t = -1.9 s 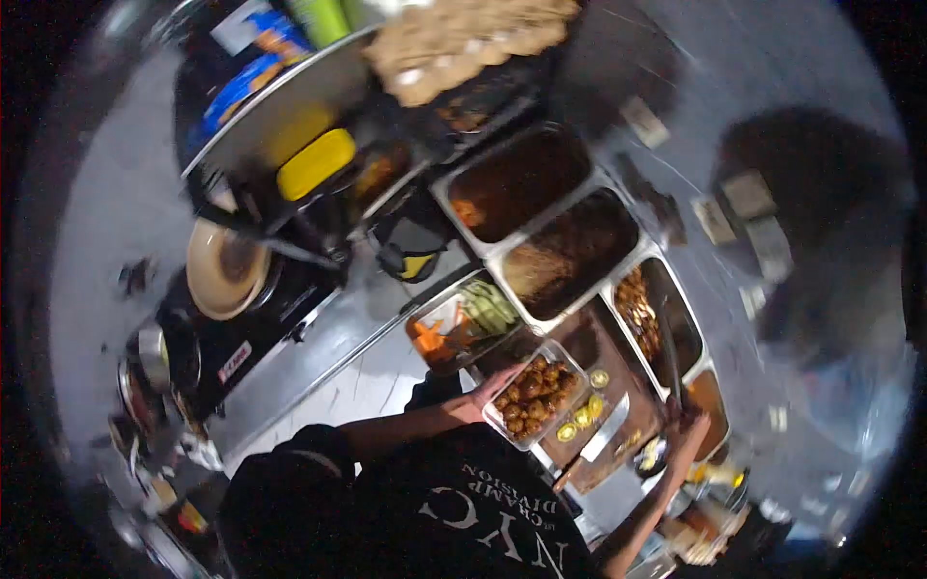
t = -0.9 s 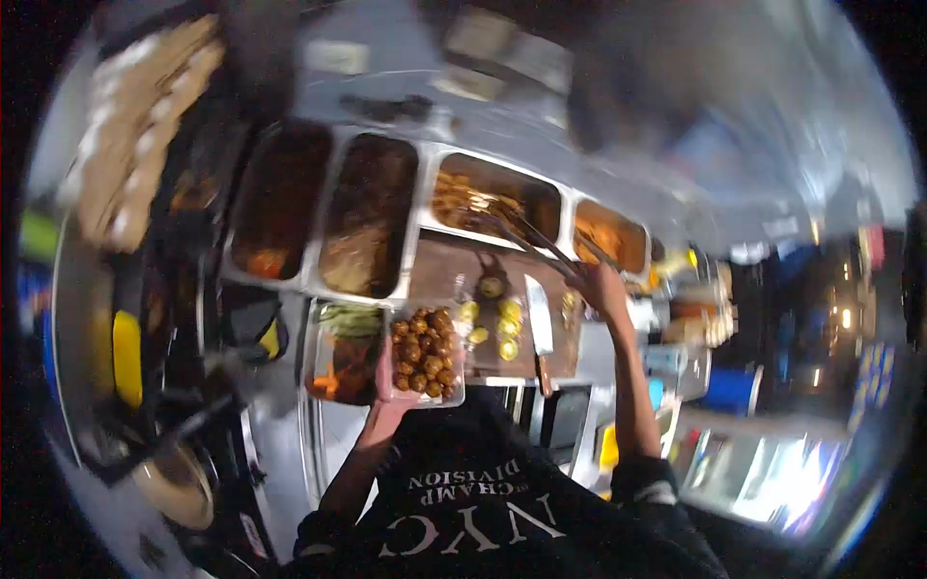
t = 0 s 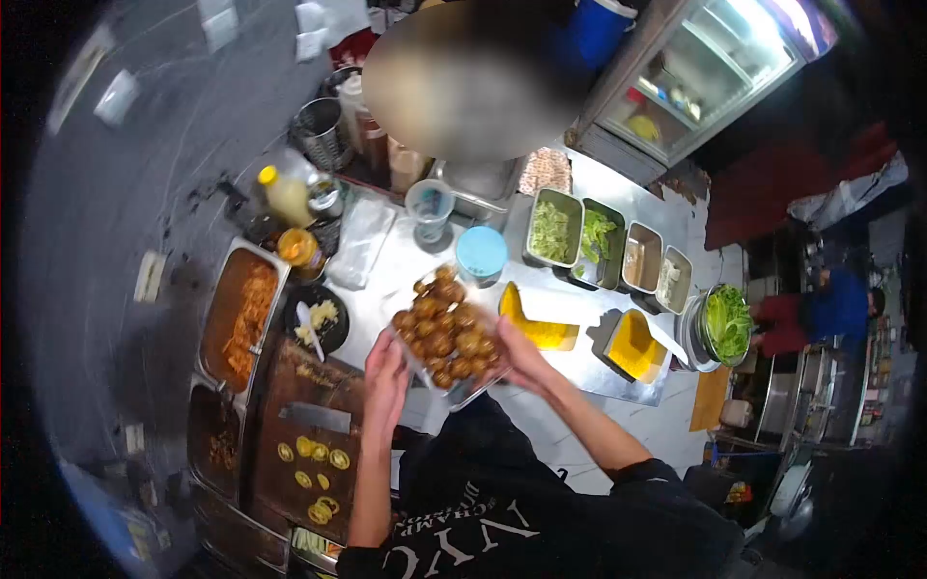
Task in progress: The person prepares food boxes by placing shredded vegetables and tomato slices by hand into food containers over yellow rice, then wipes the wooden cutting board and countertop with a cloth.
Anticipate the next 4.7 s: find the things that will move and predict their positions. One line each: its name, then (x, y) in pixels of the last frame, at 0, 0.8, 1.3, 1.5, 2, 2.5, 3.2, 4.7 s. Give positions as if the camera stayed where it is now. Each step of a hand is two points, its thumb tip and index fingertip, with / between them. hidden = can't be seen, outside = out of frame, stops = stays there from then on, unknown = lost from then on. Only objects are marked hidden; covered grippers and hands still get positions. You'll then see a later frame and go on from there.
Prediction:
clear tub of brown food balls: (448, 336) (601, 183) stops
pinch of shredded green vegetables: hidden hidden hidden hidden hidden (541, 214) (564, 216) (525, 322)
left hand: (393, 345)/(397, 323) (427, 380)/(433, 378) (385, 428)/(391, 421) (406, 425)/(412, 422) (518, 300)/(518, 279) (514, 284)/(509, 291) (514, 277)/(509, 285) (515, 277)/(511, 283)
right hand: (506, 311)/(470, 310) (623, 180)/(621, 179) (472, 364)/(471, 362) (514, 379)/(521, 370) (589, 312)/(582, 297) (539, 232)/(537, 215) (562, 219)/(560, 210) (529, 328)/(532, 321)

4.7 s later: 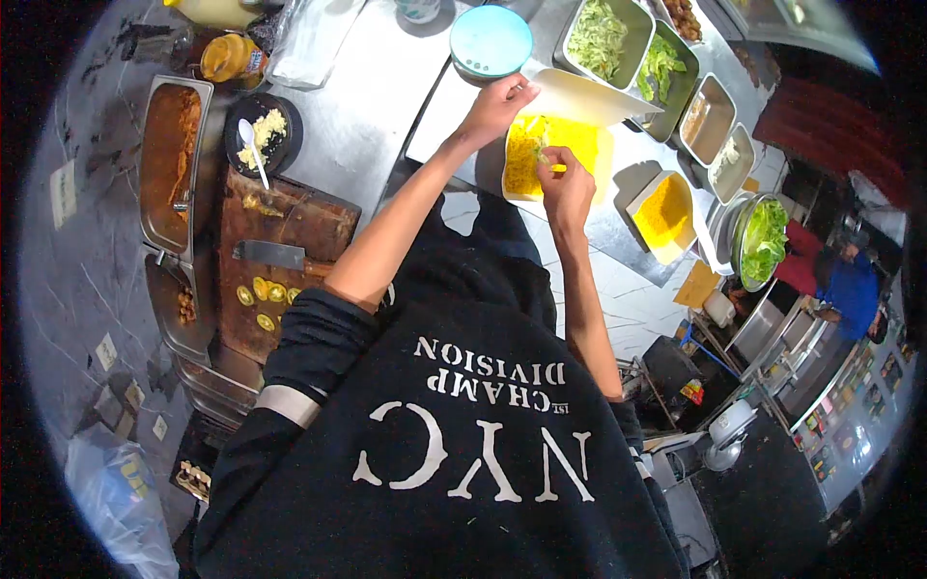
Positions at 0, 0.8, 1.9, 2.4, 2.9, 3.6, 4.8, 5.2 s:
pinch of white onion slices: hidden hidden (719, 152) (715, 163) (590, 181) (557, 167) (554, 143) (554, 143)
pinch of white onion slices: hidden hidden hidden hidden hidden hidden (723, 178) (625, 182)
left hand: (538, 90)/(531, 95) (538, 92)/(530, 98) (546, 89)/(545, 98) (556, 91)/(551, 99) (560, 92)/(556, 100) (561, 95)/(554, 103) (552, 91)/(546, 93) (556, 94)/(548, 101)
right hand: (544, 163)/(550, 154) (533, 138)/(537, 121) (709, 164)/(722, 153) (721, 165)/(722, 160) (600, 185)/(605, 169) (559, 183)/(567, 175) (733, 172)/(732, 170) (628, 177)/(630, 169)

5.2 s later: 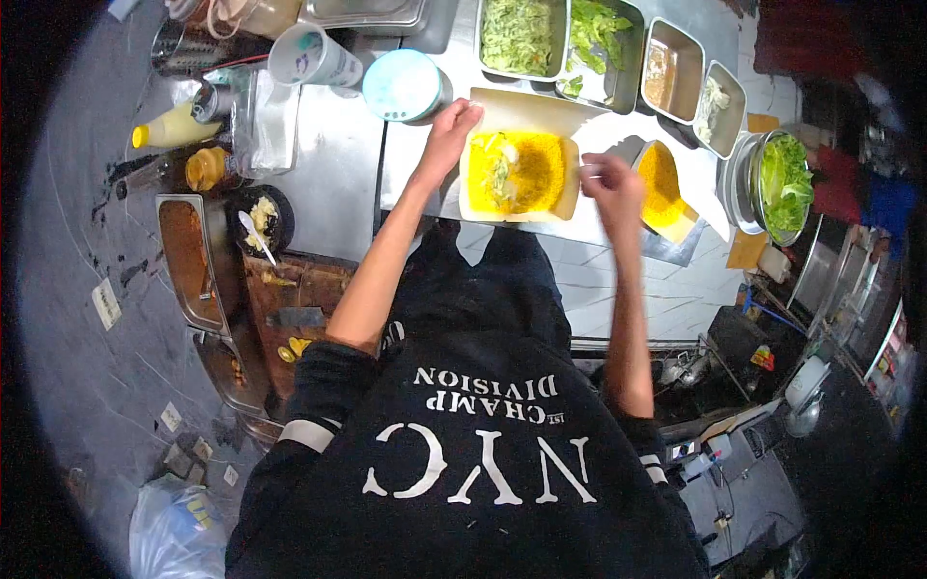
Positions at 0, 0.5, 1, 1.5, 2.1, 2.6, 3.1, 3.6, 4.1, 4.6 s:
pinch of white onion slices: (585, 172) (518, 177) (516, 179) hidden hidden hidden hidden hidden hidden hidden
pinch of white onion slices: hidden hidden hidden hidden (711, 107) (728, 134) (522, 178) (516, 170) (514, 176) hidden
left hand: (480, 108)/(480, 117) (480, 110)/(482, 118) (480, 109)/(481, 118) (472, 108)/(475, 108) (474, 109)/(474, 115) (480, 109)/(482, 118) (477, 113)/(480, 119) (477, 112)/(481, 119) (476, 113)/(480, 122) (454, 163)/(441, 157)
right hand: (584, 166)/(587, 157) (519, 189)/(525, 175) (517, 202)/(520, 181) (724, 156)/(730, 141) (715, 104)/(715, 97) (722, 135)/(728, 126) (532, 174)/(538, 171) (521, 168)/(529, 161) (531, 162)/(533, 148) (515, 202)/(517, 188)

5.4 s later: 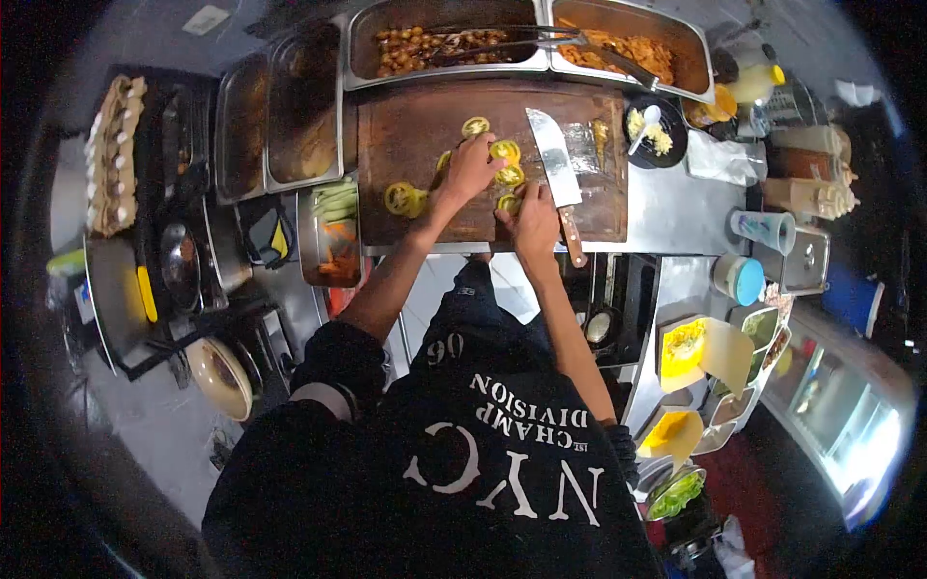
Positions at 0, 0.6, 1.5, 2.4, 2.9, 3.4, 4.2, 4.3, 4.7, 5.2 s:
green tomato slice: (508, 206) (652, 338) (688, 370) hidden hidden hidden hidden hidden hidden hidden
green tomato slice: (490, 156) (493, 146) (695, 367) hidden hidden hidden hidden hidden hidden hidden
green tomato slice: hidden hidden hidden (564, 208) (507, 179) (539, 203) hidden hidden hidden hidden
left hand: (503, 158)/(491, 143) (494, 147)/(487, 139) (698, 378)/(696, 367) (618, 332)/(625, 323) (466, 189)/(461, 176) (474, 182)/(474, 173) (533, 206)/(528, 197) (526, 198)/(522, 190) (525, 161)/(512, 142) (537, 166)/(532, 159)
right hand: (503, 210)/(524, 190) (660, 345)/(662, 341) (697, 378)/(694, 373) (649, 370)/(662, 359) (518, 191)/(531, 180) (539, 213)/(544, 213) (665, 374)/(672, 371) (658, 362)/(664, 358) (654, 305)/(659, 299) (618, 296)/(622, 288)

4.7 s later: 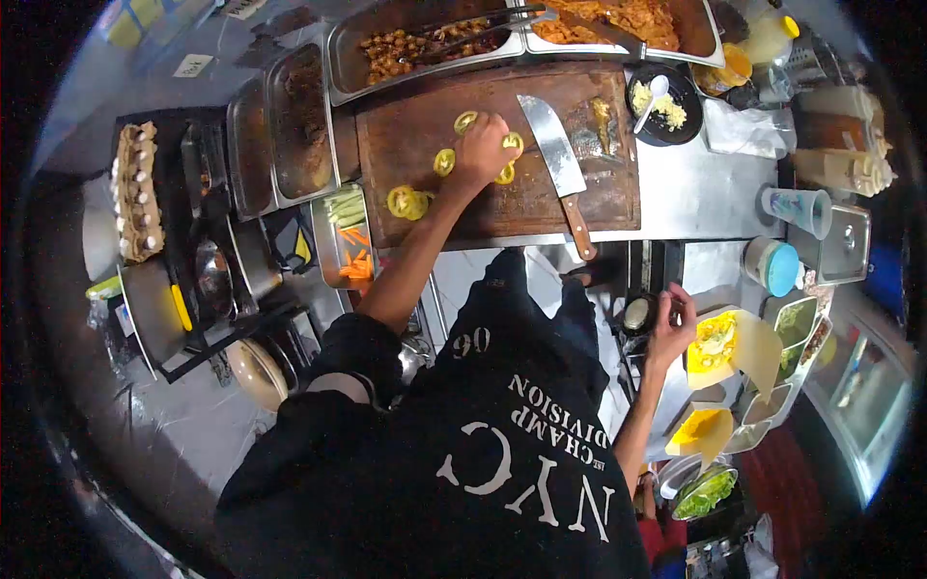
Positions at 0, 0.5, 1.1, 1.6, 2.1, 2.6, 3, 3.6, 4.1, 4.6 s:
green tomato slice: (510, 143) (498, 134) (697, 375) (708, 373) hidden hidden hidden hidden hidden hidden
green tomato slice: hidden hidden (500, 181) (500, 181) (500, 181) (497, 178) (547, 228) (731, 379) (737, 371) (734, 362)
left hand: (516, 149)/(500, 131) (520, 155)/(516, 148) (674, 360)/(684, 345) (654, 340)/(659, 326) (515, 276)/(515, 260) (445, 211)/(443, 199) (471, 210)/(474, 199) (730, 352)/(730, 344) (733, 358)/(734, 355) (732, 360)/(735, 359)
right hand: (665, 295)/(670, 289) (619, 287)/(624, 279) (702, 383)/(702, 378) (712, 387)/(716, 383) (586, 269)/(589, 254) (494, 194)/(512, 185) (556, 237)/(563, 233) (733, 388)/(734, 384) (738, 379)/(739, 375) (737, 370)/(737, 364)

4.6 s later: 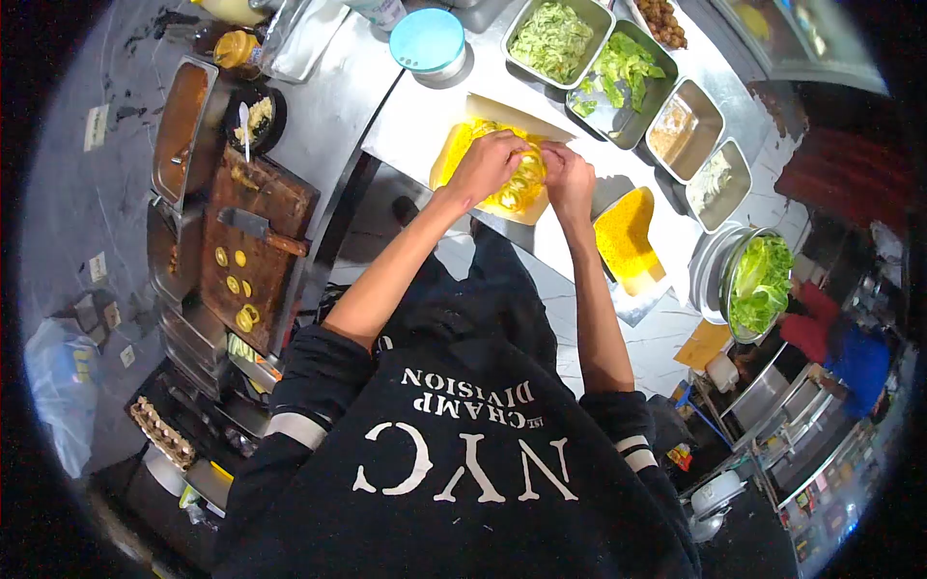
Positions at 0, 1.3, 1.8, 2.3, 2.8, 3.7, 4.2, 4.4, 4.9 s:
paper box of yellow rice: (492, 168) (495, 181) (520, 162) (752, 98) (752, 104) (736, 107) stops
left hand: (519, 155)/(526, 149) (446, 146)/(447, 134) (461, 144)/(468, 127) (733, 61)/(719, 30) (742, 85)/(734, 67) (305, 305)/(309, 296) (252, 345)/(250, 339) (255, 336)/(256, 328) (261, 304)/(266, 296)
right hand: (548, 153)/(547, 147) (552, 192)/(559, 173) (579, 179)/(585, 163) (791, 145)/(782, 130) (774, 135)/(773, 134) (337, 286)/(325, 263) (251, 295)/(249, 289) (246, 295)/(247, 288) (479, 284)/(491, 268)

